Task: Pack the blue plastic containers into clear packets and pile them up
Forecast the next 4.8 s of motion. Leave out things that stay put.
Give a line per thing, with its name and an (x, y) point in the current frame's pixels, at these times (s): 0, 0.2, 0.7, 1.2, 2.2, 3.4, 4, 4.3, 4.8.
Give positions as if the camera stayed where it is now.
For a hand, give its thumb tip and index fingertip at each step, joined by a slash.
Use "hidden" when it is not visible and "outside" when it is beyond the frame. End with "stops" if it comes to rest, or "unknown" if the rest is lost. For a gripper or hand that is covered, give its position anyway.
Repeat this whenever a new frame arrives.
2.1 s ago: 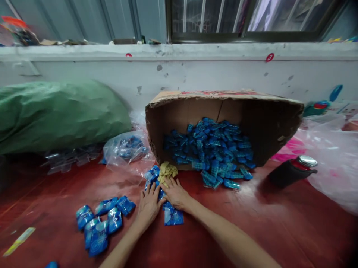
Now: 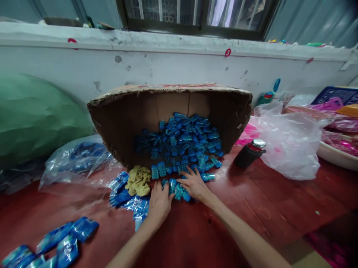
blue printed packet: (140, 221) (140, 221) (140, 221) (138, 231) (124, 253) (139, 251) (133, 248) (130, 249) (127, 256)
blue plastic container: (175, 188) (164, 192) (157, 198) (157, 198) (157, 198) (157, 198) (157, 198) (159, 203) (160, 210)
blue plastic container: hidden (169, 196) (147, 216) stops
left hand: (171, 192)/(169, 182) (162, 204)/(163, 192) (117, 245)/(119, 231) (128, 263)/(131, 247) (133, 243)/(135, 238) (144, 185)/(144, 182) (142, 234)/(144, 239) (131, 239)/(134, 246) (130, 245)/(132, 253)
right hand: (182, 184)/(176, 180) (182, 190)/(176, 186) (137, 195)/(140, 190) (147, 216)/(146, 209) (140, 236)/(142, 243) (151, 230)/(157, 239) (144, 231)/(146, 243) (154, 199)/(158, 193) (157, 202)/(160, 190)

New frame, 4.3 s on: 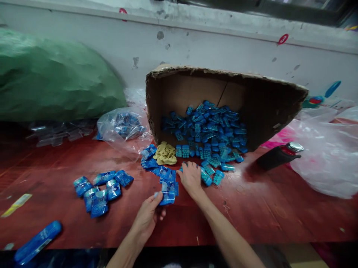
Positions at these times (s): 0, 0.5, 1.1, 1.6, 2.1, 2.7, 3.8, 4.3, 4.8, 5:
blue printed packet: (167, 198) (164, 203) (161, 202) (159, 202) (161, 200) (162, 202) (162, 202) (162, 202) (164, 197) (162, 197)
blue plastic container: (184, 175) (183, 182) (185, 196) (178, 199) (179, 204) (179, 209) (180, 207) (179, 208) (175, 207) (172, 204)
left hand: (164, 194)/(164, 200) (162, 198)/(162, 204) (158, 196)/(159, 206) (154, 195)/(156, 205) (156, 193)/(159, 203) (159, 193)/(161, 198) (160, 195)/(162, 199) (159, 195)/(162, 200) (165, 195)/(167, 195) (166, 197)/(168, 198)
right hand: (179, 172)/(182, 169) (180, 175)/(183, 167) (185, 190)/(188, 182) (182, 201)/(179, 190) (183, 201)/(180, 195) (182, 206)/(177, 201) (183, 205)/(177, 202) (182, 203)/(176, 201) (177, 202)/(175, 197) (176, 208)/(173, 199)

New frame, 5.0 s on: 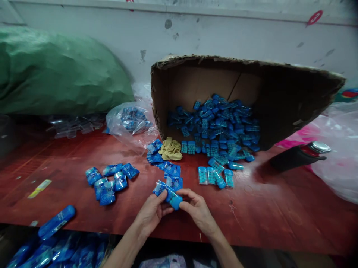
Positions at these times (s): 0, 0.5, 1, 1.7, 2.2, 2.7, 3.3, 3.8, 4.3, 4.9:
blue printed packet: (164, 191) (166, 191) (171, 198) (170, 197) (173, 204) (178, 206) (177, 204) (179, 205) (181, 205) (172, 204)
blue plastic container: (174, 199) (174, 199) (177, 210) (178, 203) (181, 208) (183, 212) (184, 210) (184, 209) (184, 207) (174, 205)
left hand: (169, 191)/(171, 192) (170, 190)/(173, 193) (173, 200)/(179, 198) (171, 192)/(177, 195) (171, 198)/(175, 197) (176, 196)/(180, 197) (179, 203)/(181, 200) (182, 202)/(184, 201) (183, 204)/(185, 202) (177, 204)/(179, 199)
right hand: (178, 203)/(176, 194) (180, 205)/(178, 193) (182, 228)/(176, 190) (183, 206)/(182, 195) (184, 212)/(183, 193) (183, 220)/(182, 193) (184, 220)/(183, 192) (184, 215)/(183, 192) (194, 208)/(181, 195) (177, 210)/(174, 195)

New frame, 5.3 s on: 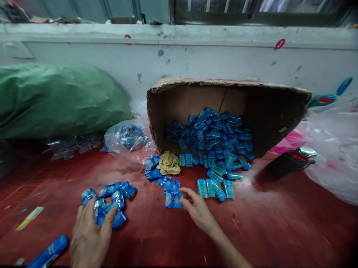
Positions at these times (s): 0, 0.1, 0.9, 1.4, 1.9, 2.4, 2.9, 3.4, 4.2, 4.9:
blue printed packet: (173, 200) (173, 200) (173, 201) (172, 207) (173, 207) (172, 216) (166, 216) (168, 210) (163, 209) (168, 212)
blue plastic container: (202, 188) (202, 188) (202, 188) (202, 188) (202, 188) (200, 187) (195, 194) (187, 204) (181, 213) (183, 218)
blue plastic container: (211, 188) (211, 188) (211, 188) (211, 188) (211, 188) (209, 198) (207, 209) (206, 208) stops
left hand: (119, 206)/(106, 194) (139, 195)/(133, 182) (168, 206)/(160, 193) unknown
right hand: (180, 198)/(177, 189) (174, 180)/(177, 170) (180, 197)/(177, 197) (175, 203)/(175, 202) (179, 199)/(179, 211) (201, 187)/(200, 181) (192, 189)/(191, 184) (191, 201)/(194, 195) (186, 220)/(188, 212) (184, 218)/(187, 211)

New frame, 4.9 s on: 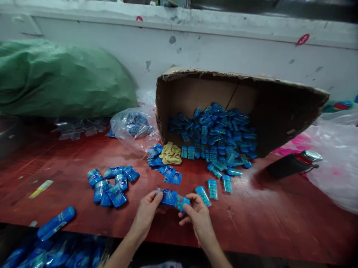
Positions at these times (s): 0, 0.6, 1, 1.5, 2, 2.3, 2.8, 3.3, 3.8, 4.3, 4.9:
blue printed packet: (168, 197) (167, 194) (167, 196) (172, 204) (175, 204) (173, 205) (122, 185) (114, 171) stops
blue plastic container: (182, 204) (175, 205) (173, 207) (176, 211) (178, 208) (176, 207) (121, 186) (114, 172) stops
blue printed packet: (173, 177) (173, 177) (173, 177) (173, 177) (173, 177) (173, 177) (173, 177) (173, 177) (173, 177) (168, 178) (170, 187)
blue printed packet: hidden hidden hidden hidden hidden hidden (167, 170) (166, 170) (165, 169) (165, 172) (173, 177)
left hand: (164, 192)/(164, 194) (169, 194)/(171, 196) (169, 193)/(172, 192) (175, 202)/(180, 199) (177, 202)/(183, 201) (177, 204)/(182, 203) (122, 187)/(135, 182) (175, 160)/(176, 152) (163, 159)/(165, 155) (163, 180)/(164, 174) (172, 189)/(173, 191)
right hand: (183, 204)/(186, 199) (179, 206)/(179, 201) (176, 214)/(177, 202) (177, 223)/(178, 193) (182, 213)/(180, 195) (179, 211)/(178, 196) (183, 201)/(178, 195) (178, 161)/(177, 158) (173, 170)/(172, 168) (172, 179)/(172, 178) (176, 191)/(175, 182)

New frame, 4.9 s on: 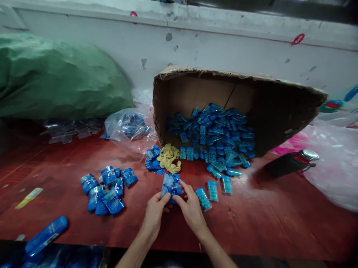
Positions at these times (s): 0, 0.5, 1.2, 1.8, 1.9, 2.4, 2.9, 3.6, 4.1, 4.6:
blue printed packet: (170, 193) (176, 201) (176, 204) (174, 205) (174, 206) (172, 206) (173, 208) (176, 212) stops
blue plastic container: (204, 199) (204, 199) (196, 192) (191, 202) (190, 202) (186, 207) (177, 214) (180, 218) (180, 217) (179, 215)
left hand: (171, 194)/(172, 195) (174, 195)/(174, 198) (169, 199)/(171, 207) (168, 200)/(170, 206) (168, 201)/(170, 207) (168, 199)/(169, 201) (169, 202)/(172, 198) (176, 204)/(179, 203) (178, 206)/(180, 207) (178, 211)/(181, 209)
right hand: (176, 195)/(174, 185) (178, 195)/(178, 204) (195, 187)/(194, 182) (192, 192)/(190, 189) (193, 193)/(191, 190) (187, 206)/(187, 196) (182, 217)/(179, 201) (185, 221)/(181, 200) stops

